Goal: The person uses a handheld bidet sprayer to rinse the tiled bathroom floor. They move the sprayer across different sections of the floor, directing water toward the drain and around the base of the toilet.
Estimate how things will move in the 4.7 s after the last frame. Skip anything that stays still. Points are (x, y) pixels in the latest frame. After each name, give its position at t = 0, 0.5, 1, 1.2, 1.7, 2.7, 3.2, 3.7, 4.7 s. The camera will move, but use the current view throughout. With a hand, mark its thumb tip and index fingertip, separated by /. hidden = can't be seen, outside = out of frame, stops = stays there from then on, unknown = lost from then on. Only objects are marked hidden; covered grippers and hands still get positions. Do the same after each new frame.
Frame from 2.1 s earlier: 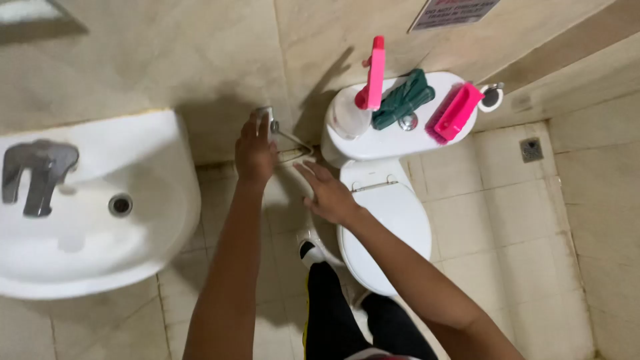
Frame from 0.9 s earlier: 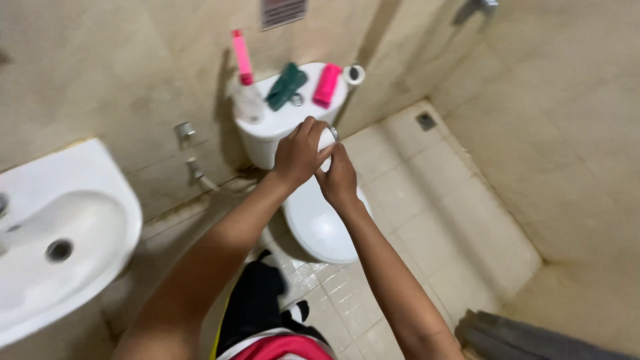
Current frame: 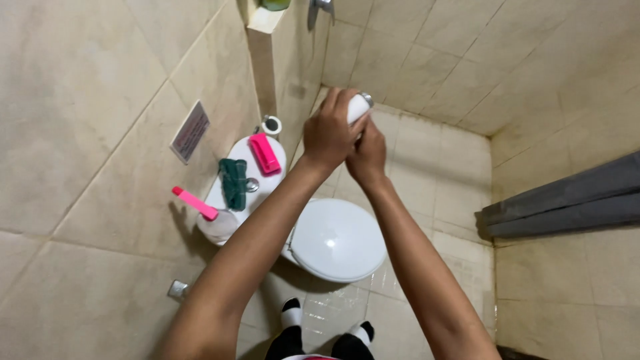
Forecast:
white handheld bidet sprayer with hose: (357, 107) (397, 127) (405, 119) (408, 100) (393, 91) (341, 85) (327, 85) (328, 91) (316, 108)
left hand: (368, 115)/(354, 93) (381, 150)/(383, 121) (397, 146)/(393, 121) (401, 125)/(400, 98) (385, 114)/(388, 90) (340, 109)/(337, 84) (331, 109)/(323, 90) (329, 116)/(322, 99) (321, 127)/(314, 113)
right hand: (344, 131)/(351, 119) (377, 146)/(385, 132) (391, 143)/(398, 127) (395, 128)/(404, 110) (382, 121)/(393, 97) (338, 104)/(353, 73) (329, 102)/(339, 71) (328, 109)/(338, 82) (323, 121)/(328, 96)

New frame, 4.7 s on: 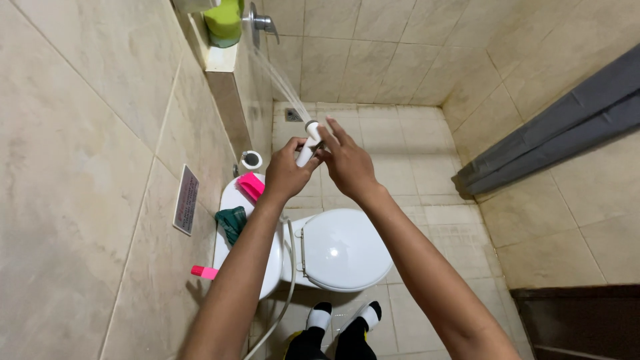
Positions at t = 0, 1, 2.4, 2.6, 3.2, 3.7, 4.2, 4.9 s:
white handheld bidet sprayer with hose: (311, 140) (311, 152) (332, 154) (358, 128) (361, 134) (352, 144) (394, 168) (424, 194)
left hand: (322, 157)/(309, 145) (315, 172)/(309, 150) (334, 173)/(328, 150) (352, 150)/(353, 123) (352, 159)/(356, 133) (344, 166)/(347, 142) (379, 186)/(389, 165) (402, 208)/(421, 192)
right hand: (322, 151)/(320, 126) (326, 169)/(312, 152) (346, 170)/(334, 154) (361, 147)/(359, 130) (363, 155)/(359, 140) (354, 163)/(351, 151) (387, 189)/(387, 175) (413, 211)/(416, 200)

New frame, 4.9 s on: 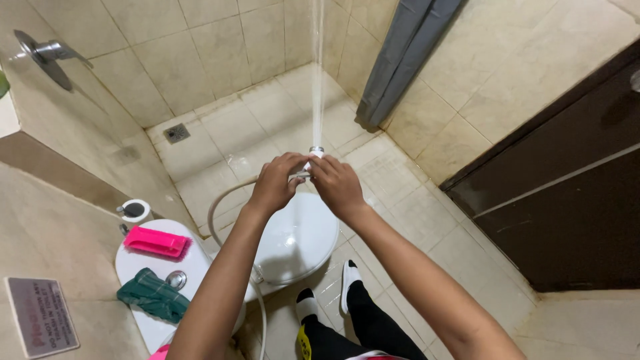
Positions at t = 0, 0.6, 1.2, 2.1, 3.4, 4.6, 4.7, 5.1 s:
white handheld bidet sprayer with hose: (314, 158) (282, 143) (251, 156) (224, 166) (350, 161) (278, 176) (271, 180) (258, 191)
left hand: (302, 182)/(310, 158) (277, 168)/(276, 141) (248, 184)/(243, 159) (222, 191)/(215, 169) (340, 182)/(343, 161) (279, 190)/(275, 175) (273, 193)/(268, 178) (264, 199)/(260, 186)
right hand: (314, 178)/(310, 167) (285, 167)/(277, 151) (257, 179)/(245, 164) (236, 186)/(218, 173) (346, 179)/(346, 164) (284, 189)/(277, 175) (278, 191)/(270, 177) (269, 198)/(261, 185)

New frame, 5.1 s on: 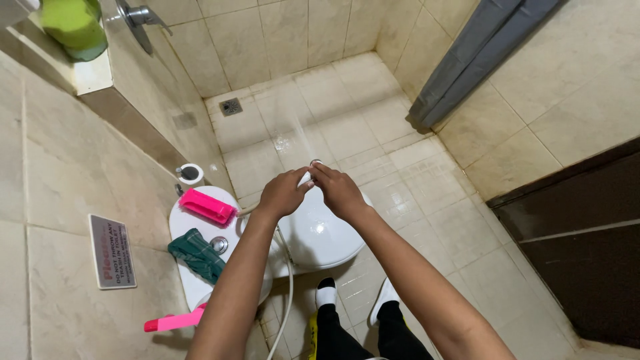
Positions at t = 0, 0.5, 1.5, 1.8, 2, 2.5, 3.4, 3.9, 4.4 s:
white handheld bidet sprayer with hose: (308, 175) (302, 179) (288, 185) (286, 186) (283, 185) (282, 184) (293, 184) (324, 175) (368, 165)
left hand: (313, 183)/(310, 170) (308, 187)/(304, 175) (294, 192)/(290, 179) (293, 192)/(288, 180) (290, 191)/(285, 179) (288, 191)/(284, 178) (300, 190)/(295, 179) (325, 188)/(323, 171) (362, 182)/(366, 161)
right hand: (317, 183)/(311, 169) (315, 187)/(306, 173) (303, 190)/(290, 179) (304, 191)/(289, 179) (301, 190)/(287, 177) (300, 189)/(285, 177) (309, 189)/(296, 177) (331, 185)/(326, 172) (368, 181)/(366, 166)

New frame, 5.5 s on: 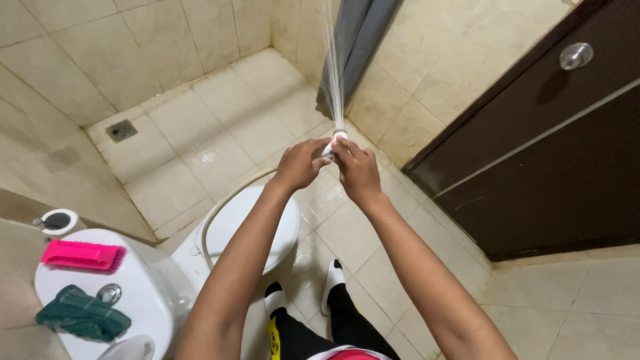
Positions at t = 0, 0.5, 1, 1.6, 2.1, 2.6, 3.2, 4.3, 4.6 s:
white handheld bidet sprayer with hose: (335, 142) (303, 174) (245, 189) (202, 193) (183, 198) (191, 195) (187, 196) (265, 171) (300, 166)
left hand: (329, 160)/(331, 138) (304, 187)/(306, 171) (247, 199)/(245, 187) (206, 201)/(201, 189) (189, 203)/(181, 192) (197, 202)/(189, 190) (194, 201)/(185, 190) (267, 180)/(266, 171) (302, 173)/(301, 163)
right hand: (335, 159)/(332, 144) (308, 184)/(304, 173) (254, 198)/(248, 187) (217, 197)/(202, 187) (202, 200)/(183, 192) (208, 199)/(191, 190) (208, 197)/(186, 188) (274, 179)/(265, 167) (307, 174)/(301, 163)

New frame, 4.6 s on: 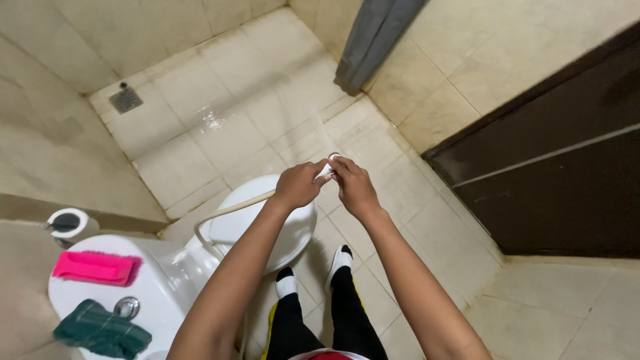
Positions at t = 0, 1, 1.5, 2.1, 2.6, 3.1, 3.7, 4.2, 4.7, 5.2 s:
white handheld bidet sprayer with hose: (328, 167) (332, 185) (308, 204) (293, 183) (361, 179) (379, 172) (383, 175) (357, 169) (302, 178) (308, 176)
left hand: (330, 176)/(329, 163) (334, 197)/(330, 181) (311, 218)/(303, 198) (292, 207)/(286, 184) (347, 202)/(357, 179) (363, 192)/(377, 172) (365, 196)/(381, 175) (342, 193)/(353, 170) (293, 204)/(297, 180) (301, 202)/(303, 178)
right hand: (336, 176)/(329, 163) (338, 195)/(331, 182) (321, 229)/(311, 202) (306, 219)/(295, 191) (362, 213)/(359, 187) (375, 205)/(377, 177) (380, 207)/(379, 182) (358, 208)/(355, 178) (313, 219)/(303, 188) (318, 217)/(309, 185)

